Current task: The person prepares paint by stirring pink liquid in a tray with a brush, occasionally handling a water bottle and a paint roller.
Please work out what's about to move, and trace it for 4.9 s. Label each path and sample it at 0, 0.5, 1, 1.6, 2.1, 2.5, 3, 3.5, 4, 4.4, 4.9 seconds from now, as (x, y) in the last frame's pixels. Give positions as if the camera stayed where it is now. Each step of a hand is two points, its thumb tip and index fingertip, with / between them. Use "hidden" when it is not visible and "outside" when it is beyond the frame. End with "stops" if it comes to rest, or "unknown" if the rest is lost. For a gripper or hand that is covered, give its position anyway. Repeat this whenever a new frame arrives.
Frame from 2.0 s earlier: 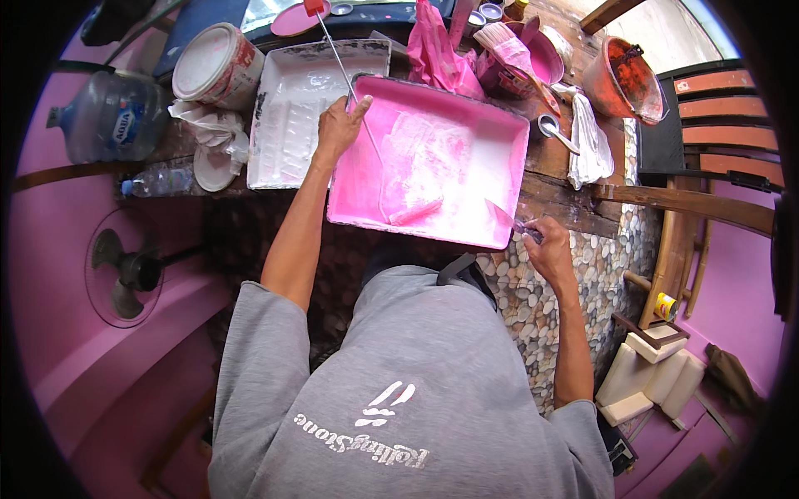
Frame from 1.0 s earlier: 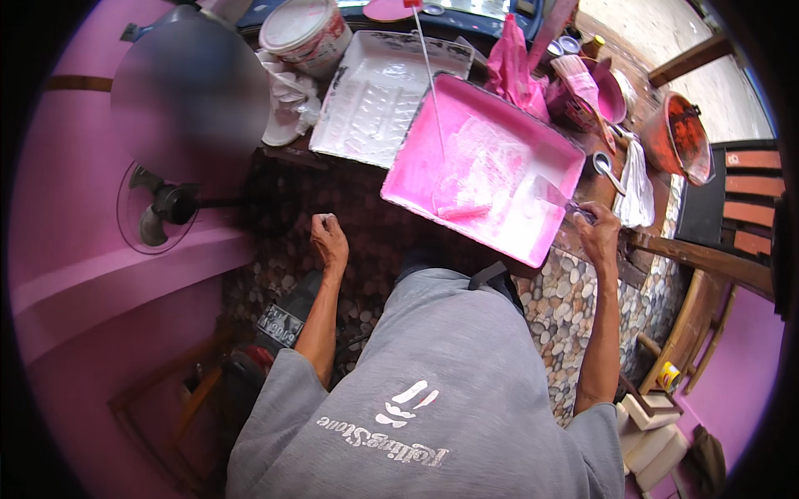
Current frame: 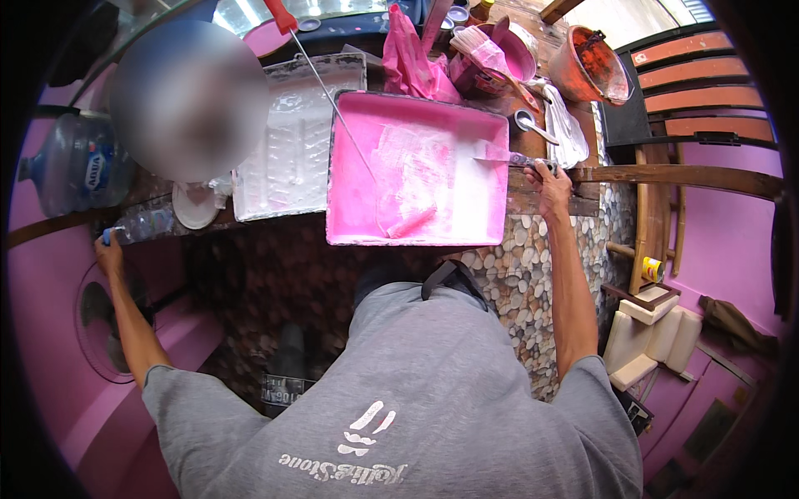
small clear plastic water bottle: (142, 226) (144, 238) (206, 320) (518, 308) (540, 298) (525, 309) (485, 315) (479, 315) (477, 315) stops
blue bottle cap: (106, 237) (111, 252) (171, 360) (593, 363) (588, 326) (576, 341) (517, 345) (507, 347) (505, 346) (498, 345) (494, 342)
paint scraper with dark handle: (513, 158) (510, 145) (509, 142) (509, 142) (509, 142) (494, 135) (519, 146) (531, 197) (534, 222) (554, 218) (539, 231)
left hand: (111, 227)/(104, 234) (117, 241)/(111, 250) (168, 329)/(155, 324) (517, 317)/(504, 303) (525, 302)/(517, 287) (503, 323)/(495, 313) (474, 325)/(461, 313) (474, 323)/(462, 314) (471, 322)/(459, 313) stops
right hand: (537, 161)/(538, 161) (543, 145)/(542, 148) (514, 191)/(510, 186) (493, 317)/(483, 268) (529, 195)/(542, 169) (505, 157)/(509, 138) (538, 163)/(536, 144) (543, 206)/(538, 188) (547, 228)/(541, 215) (569, 225)/(564, 212) (554, 225)/(554, 238)

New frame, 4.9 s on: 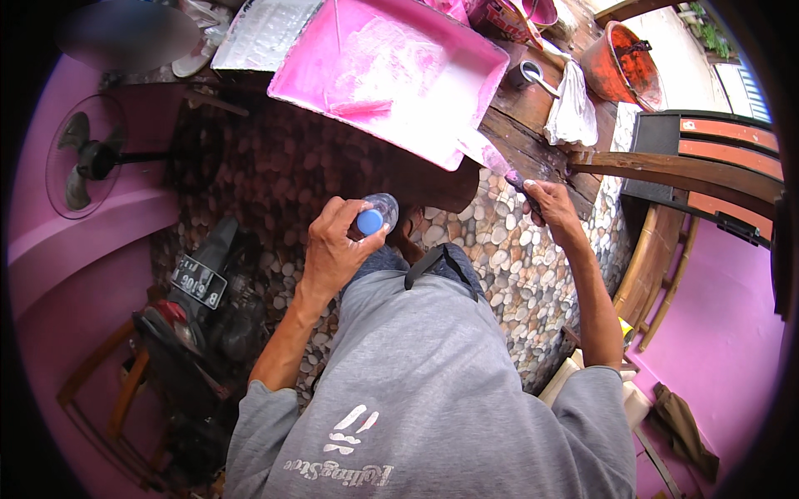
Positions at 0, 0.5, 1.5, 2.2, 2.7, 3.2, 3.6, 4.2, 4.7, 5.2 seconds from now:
small clear plastic water bottle: (380, 212) (386, 208) (390, 204) (386, 198) (389, 188) (402, 176) (411, 181) (440, 197) (476, 191) (475, 192)
blue bottle cap: (370, 222) (377, 218) (390, 218) (380, 214) (376, 206) (387, 191) (397, 196) (429, 193) (468, 178) (466, 171)
paint scraper with dark handle: (506, 171) (497, 170) (482, 127) (498, 77) (500, 69) (500, 71) (506, 71) stops
left hand: (381, 229)/(370, 208) (389, 226)/(377, 203) (401, 226)/(389, 203) (393, 222)/(380, 196) (389, 215)/(377, 188) (400, 204)/(390, 175) (410, 206)/(400, 175) (433, 209)/(427, 179) (466, 197)/(467, 163) (458, 193)/(475, 160)
right hand: (527, 180)/(524, 197) (525, 185)/(523, 172) (511, 124)/(507, 118) (521, 84)/(520, 77) (524, 79)/(524, 66) (524, 88)/(526, 70) (525, 102)/(539, 76) (411, 207)/(441, 166) (445, 197)/(481, 161) (449, 204)/(480, 166)

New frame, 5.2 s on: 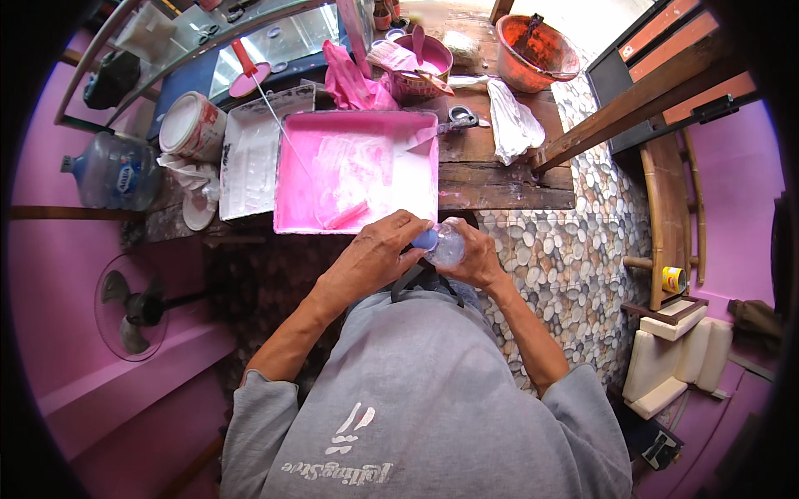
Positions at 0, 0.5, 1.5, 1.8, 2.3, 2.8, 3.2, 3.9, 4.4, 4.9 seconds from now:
small clear plastic water bottle: (446, 246) (442, 241) (470, 237) (466, 230) (407, 245) (354, 261) (252, 266) (155, 250) (136, 205) (158, 195)
blue bottle cap: (424, 238) (388, 215) (322, 239) (344, 233) (355, 232) (293, 272) (175, 271) (119, 252) (114, 203) (134, 190)
left hand: (426, 256)/(427, 227) (409, 216)/(384, 227) (353, 244)/(344, 239) (371, 240)/(367, 230) (382, 238)/(376, 214) (330, 262)/(318, 245) (230, 276)/(223, 247) (159, 243)/(153, 245) (127, 194)/(121, 204) (144, 182)/(135, 196)
right hand: (438, 261)/(447, 222) (441, 261)/(450, 221) (457, 243)/(473, 206) (453, 237)/(475, 205) (416, 261)/(419, 218) (376, 276)/(363, 233) (287, 283)/(265, 248) (226, 260)/(220, 221) (385, 235)/(397, 223) (457, 203)/(472, 202)

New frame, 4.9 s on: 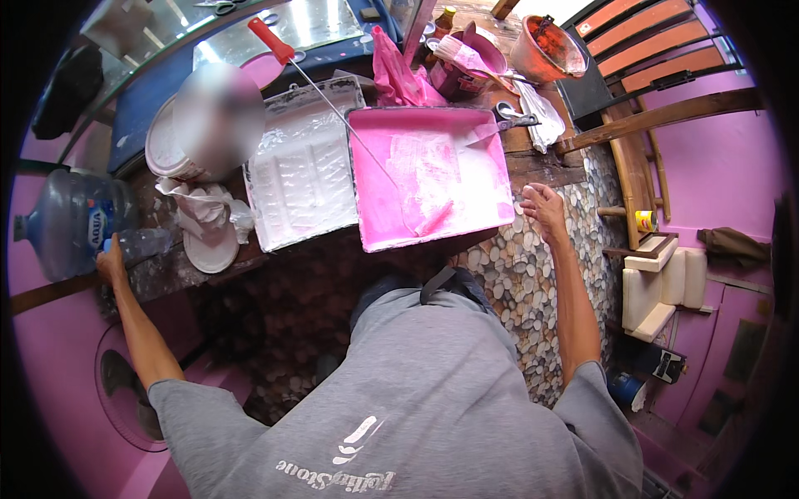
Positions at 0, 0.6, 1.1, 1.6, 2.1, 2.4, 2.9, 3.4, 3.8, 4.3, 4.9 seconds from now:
paint scraper with dark handle: (497, 127) (487, 125) (496, 133) (509, 176) (514, 192) (514, 201) (511, 202) (510, 193) (510, 206) (498, 169) (492, 153)
left hand: (116, 232)/(106, 254) (309, 335)/(292, 340) (404, 360)/(394, 363) (377, 335)/(369, 336) (377, 340)/(375, 342) (378, 337)/(377, 349) (380, 333)/(376, 347) (383, 331)/(377, 345) (382, 330)/(378, 343) (385, 335)/(376, 335) (388, 338)/(378, 338)
right hand: (524, 189)/(527, 186) (512, 115)/(513, 116) (506, 136)/(503, 127) (516, 179)/(514, 172) (523, 192)/(519, 182) (523, 199)/(519, 191) (520, 201)/(517, 194) (516, 199)/(514, 191) (519, 212)/(518, 205) (507, 182)/(507, 175) (503, 164)/(500, 159)

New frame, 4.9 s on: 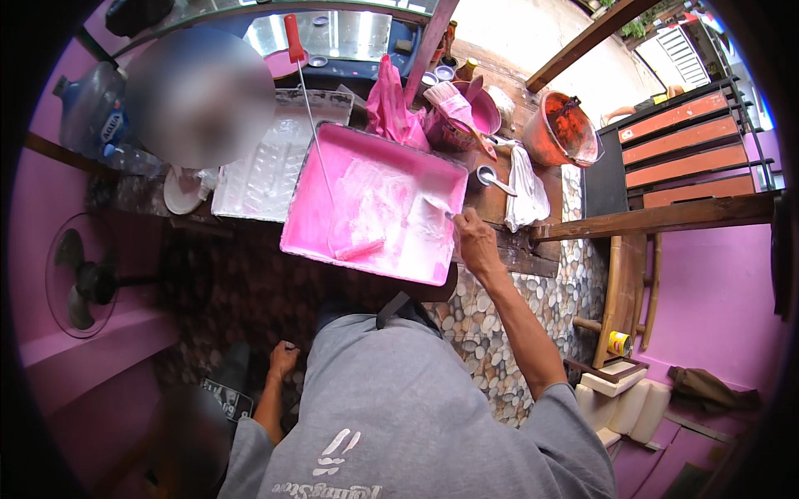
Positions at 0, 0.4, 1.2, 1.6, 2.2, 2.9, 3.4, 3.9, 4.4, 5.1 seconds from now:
paint scraper with dark handle: (447, 211) (441, 216) (440, 242) (437, 274) (452, 250) (447, 256) (437, 260) (453, 232) (450, 209) (447, 203)
right hand: (458, 227)/(458, 222) (456, 235)/(453, 227) (454, 261)/(452, 255) (451, 289)/(447, 281) (464, 263)/(466, 252) (461, 261)/(463, 255) (455, 262)/(453, 255) (466, 234)/(469, 227) (463, 219)/(466, 212) (458, 214)/(458, 208)

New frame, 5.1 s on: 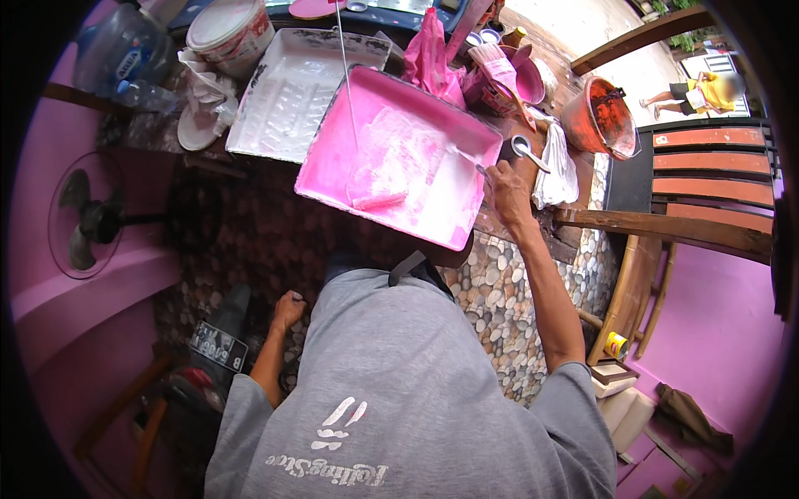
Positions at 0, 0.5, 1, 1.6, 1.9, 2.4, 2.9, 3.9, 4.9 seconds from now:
paint scraper with dark handle: (478, 167) (459, 229) (454, 237) (462, 217) (478, 189) (481, 167) (494, 155) (462, 223) (469, 207)
right hand: (488, 180)/(489, 174) (471, 245)/(472, 239) (471, 247)/(472, 235) (482, 220)/(483, 211) (490, 198)/(494, 190) (490, 185)/(494, 179) (497, 165)/(502, 158) (472, 238)/(470, 228) (485, 214)/(487, 206)

